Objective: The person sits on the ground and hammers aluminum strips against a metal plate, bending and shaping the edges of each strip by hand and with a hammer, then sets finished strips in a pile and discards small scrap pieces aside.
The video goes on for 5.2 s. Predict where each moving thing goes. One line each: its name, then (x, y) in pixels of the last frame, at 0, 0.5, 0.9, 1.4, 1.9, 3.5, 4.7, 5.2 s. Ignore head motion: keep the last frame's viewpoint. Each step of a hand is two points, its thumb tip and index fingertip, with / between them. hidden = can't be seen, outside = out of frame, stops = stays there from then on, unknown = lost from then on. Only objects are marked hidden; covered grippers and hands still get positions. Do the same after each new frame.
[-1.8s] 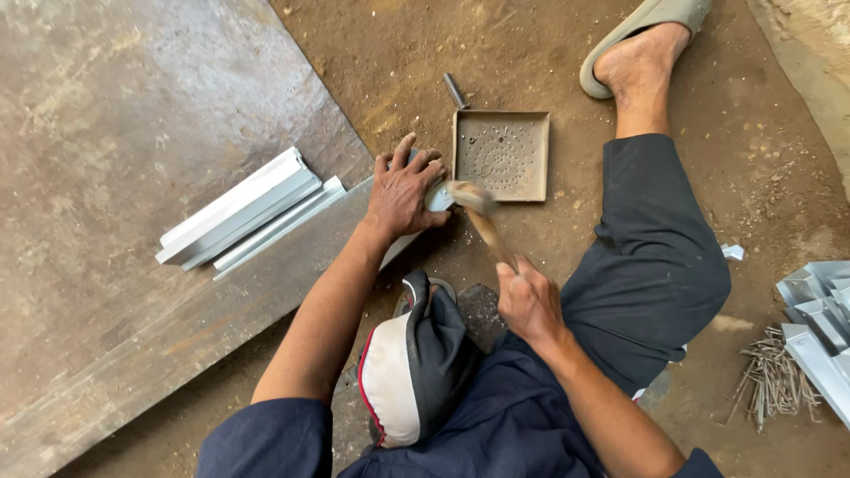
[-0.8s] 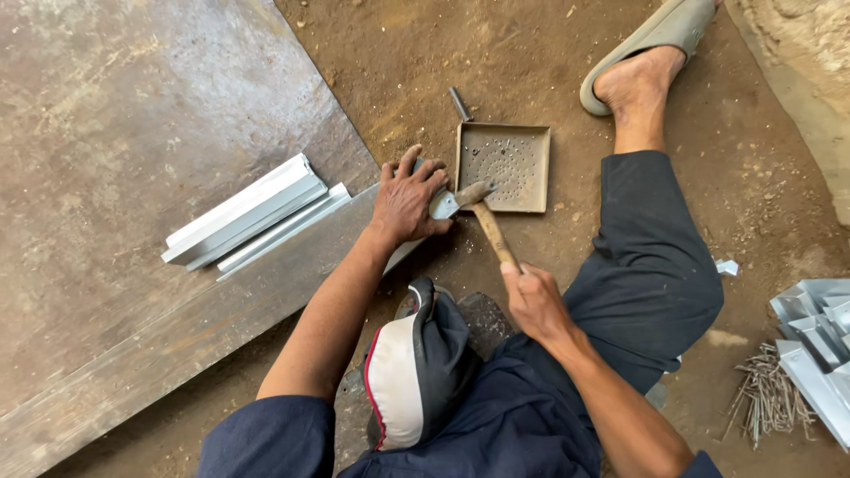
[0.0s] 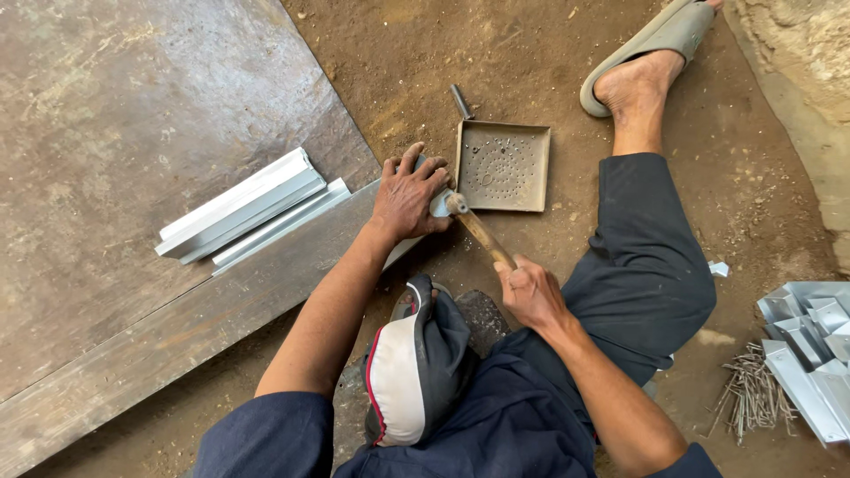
wooden-handled cross-peen hammer: (483, 236) (526, 234) (512, 236) (458, 226) (481, 247) (454, 274) stops
folded aluminum strip: (404, 244) (434, 206) (362, 251) (350, 243) (350, 243) outside hidden hidden
folded aluminum strip: (238, 203) (238, 203) (238, 203) (238, 203) (238, 203) hidden (235, 189) (296, 245)
left hand: (441, 224)/(445, 180) (445, 231)/(434, 190) (401, 239)/(408, 206) (377, 202)/(370, 193) (378, 200)/(370, 188) unknown
right hand: (501, 269)/(505, 275) (530, 264)/(524, 297) (517, 267)/(517, 301) (474, 258)/(487, 283) (488, 291)/(511, 315) outside (530, 233)/(541, 245) (530, 235)/(539, 235)

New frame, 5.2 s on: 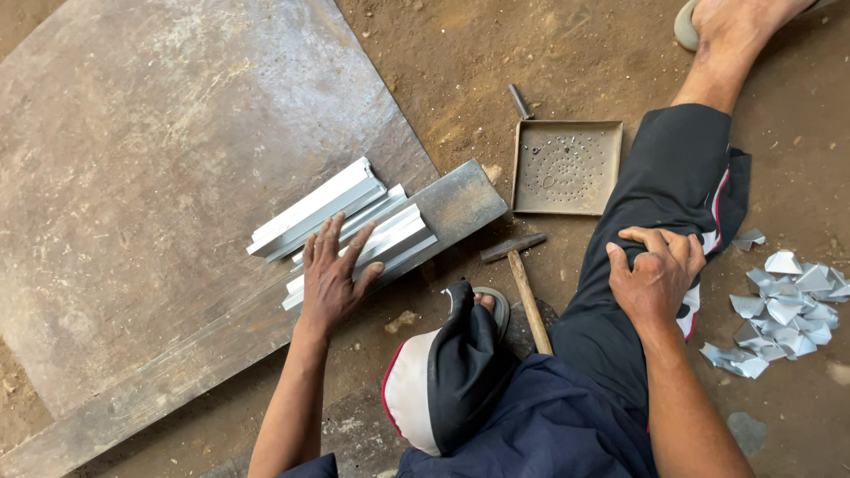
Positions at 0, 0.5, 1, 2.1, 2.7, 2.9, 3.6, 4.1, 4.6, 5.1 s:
folded aluminum strip: (363, 256) (362, 260) (362, 251) (390, 254) (390, 263) stops
small bent aluminum piece: hidden hidden hidden (792, 317) (542, 284) (532, 282) (520, 275) (530, 269) (538, 264) (528, 260)
left hand: (377, 260)/(365, 220) (362, 214)/(331, 185) (302, 233)/(261, 216) (417, 244)/(408, 226) (534, 275)/(534, 275) (511, 271)/(515, 275) (532, 280)/(532, 236) (534, 276)/(528, 223) (510, 250)/(512, 250) (512, 265)/(505, 261)
right hand: (610, 248)/(622, 248) (611, 245)/(622, 249) (612, 247)/(622, 246) (747, 306)/(772, 312) (534, 298)/(541, 267) (524, 294)/(531, 266) (520, 293)/(521, 271) (518, 293)/(517, 267) (529, 277)/(540, 250) (529, 269)/(534, 244)

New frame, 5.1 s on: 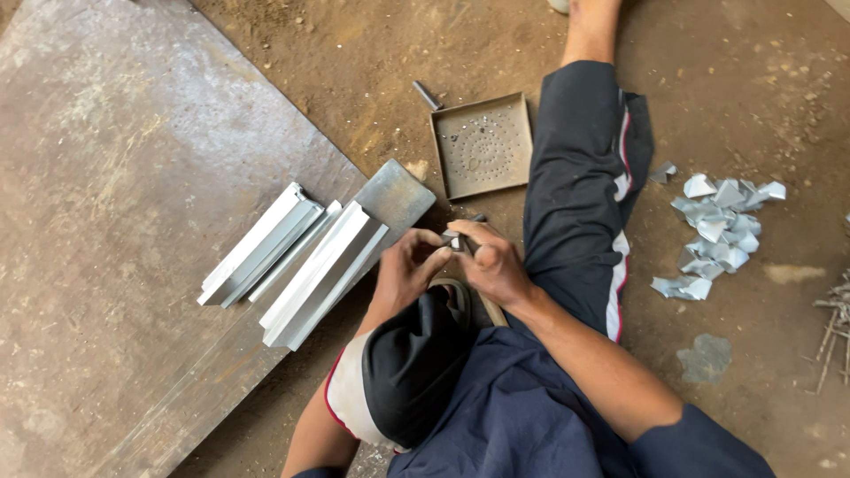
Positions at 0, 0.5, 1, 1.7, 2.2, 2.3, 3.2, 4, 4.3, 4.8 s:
wooden-handled cross-peen hammer: (491, 309) (491, 309) (491, 309) (480, 275) (480, 183) (479, 191) (475, 187) (476, 265) stops
folded aluminum strip: (324, 276) (355, 241) (355, 237) (365, 228) (366, 227) (366, 224) (363, 230) (357, 230) stops
small bent aluminum piece: (454, 242) (424, 179) hidden hidden hidden hidden hidden hidden hidden hidden
left hand: (439, 251)/(433, 248) (385, 231)/(365, 207) (392, 222)/(372, 200) (419, 191)/(410, 157) (416, 180)/(404, 153) (415, 181)/(405, 152) (409, 189)/(401, 160) (416, 186)/(413, 169) (417, 181)/(413, 168) (393, 159)/(398, 161)
right hand: (458, 251)/(456, 225) (425, 198)/(412, 171) (415, 204)/(408, 187) (465, 275)/(480, 278) (480, 185)/(493, 211) (473, 191)/(491, 215) (467, 194)/(487, 214) (492, 146)/(494, 148) (487, 127)/(485, 129) (459, 188)/(458, 184)

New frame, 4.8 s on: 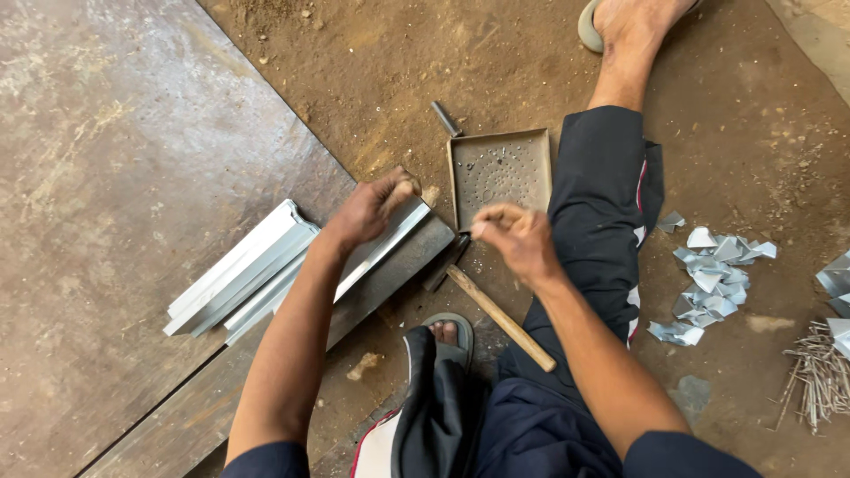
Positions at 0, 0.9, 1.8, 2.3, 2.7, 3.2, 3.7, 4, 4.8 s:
wooden-handled cross-peen hammer: (487, 305) (487, 305) (476, 250) (458, 230) (565, 279) (671, 404) (551, 241) (548, 261) (530, 264)
folded aluminum strip: (359, 262) (358, 238) (365, 251) (366, 247) (363, 247) (364, 249) (357, 253) (384, 290) (391, 282)
left hand: (410, 189)/(412, 189) (393, 161)/(409, 177) (415, 178)/(427, 192) (415, 177)/(426, 188) (407, 168)/(427, 190) (409, 168)/(425, 180) (408, 212)/(407, 180) (432, 257)/(443, 223) (437, 258)/(446, 231)
right hand: (478, 226)/(477, 221) (424, 210)/(428, 195) (492, 278)/(496, 294) (476, 271)/(492, 292) (512, 304)/(497, 301) (537, 306)/(535, 301) (537, 282)/(541, 308) (534, 290)/(547, 314) (524, 292)/(546, 307)

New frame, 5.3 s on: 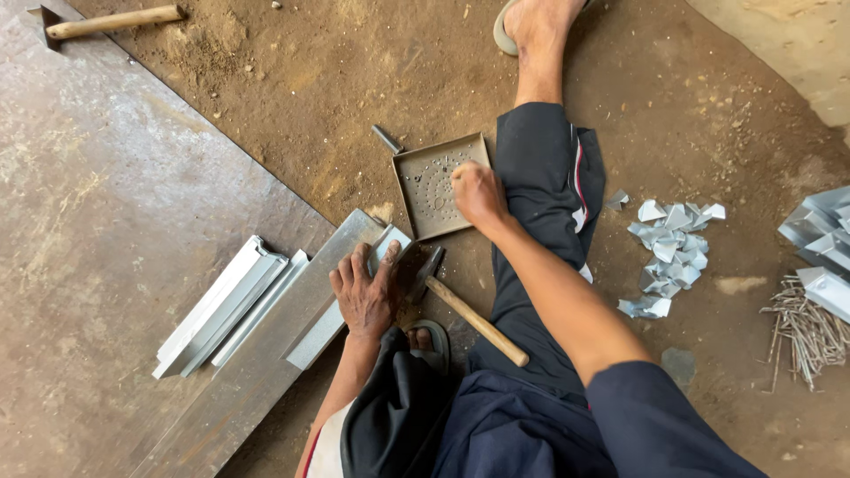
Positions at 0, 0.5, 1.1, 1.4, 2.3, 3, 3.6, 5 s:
wooden-handled cross-peen hammer: (464, 311) (464, 311) (464, 311) (464, 311) (464, 311) (464, 311) (449, 261) (555, 256)
left hand: (393, 268)/(393, 241) (389, 273)/(393, 242) (387, 274)/(390, 244) (388, 274)/(391, 244) (389, 276)/(390, 248) (401, 267)/(393, 221) (402, 264)/(393, 222) (405, 263)/(390, 215)
right hand: (451, 179)/(452, 180) (440, 162)/(436, 163) (421, 222)/(417, 222) (416, 226)/(413, 226) (404, 240)/(396, 228) (407, 240)/(409, 218) (469, 298)/(483, 316) (493, 313)/(491, 324)

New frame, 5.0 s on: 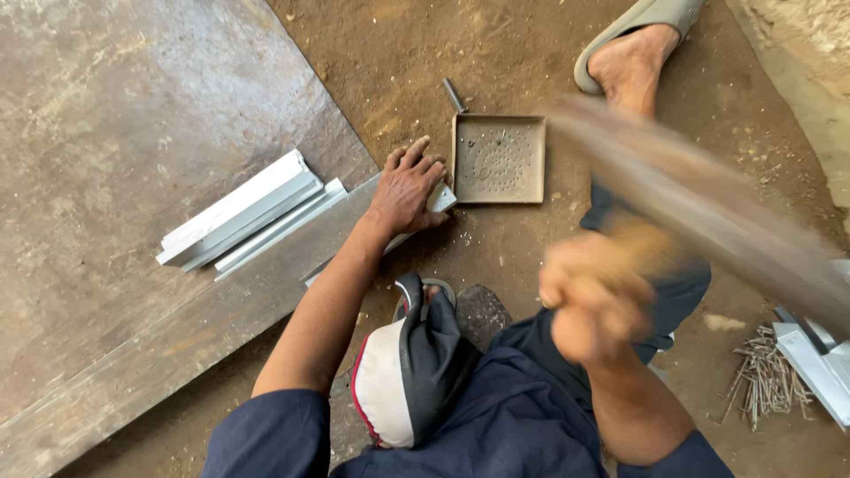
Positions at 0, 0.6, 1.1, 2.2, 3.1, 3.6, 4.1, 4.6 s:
wooden-handled cross-peen hammer: (637, 232) (538, 258) (545, 273) stops
folded aluminum strip: (385, 240) (380, 240) (356, 196) (344, 245) (337, 239) stops
small bent aluminum piece: hidden hidden hidden hidden (582, 262) (473, 245) stops
left hand: (441, 221)/(442, 170) (431, 227)/(422, 178) (349, 204)/(334, 188) (356, 255)/(351, 230) (426, 253)/(426, 231) (462, 245)/(461, 253) (466, 243)/(465, 212) (471, 241)/(467, 196)
right hand: (559, 272)/(545, 285) (526, 288)/(536, 314) (464, 262)/(483, 247) (602, 222)/(602, 221) (605, 269)/(579, 253) (484, 253)/(484, 233) (452, 260)/(448, 237) (457, 255)/(451, 229)

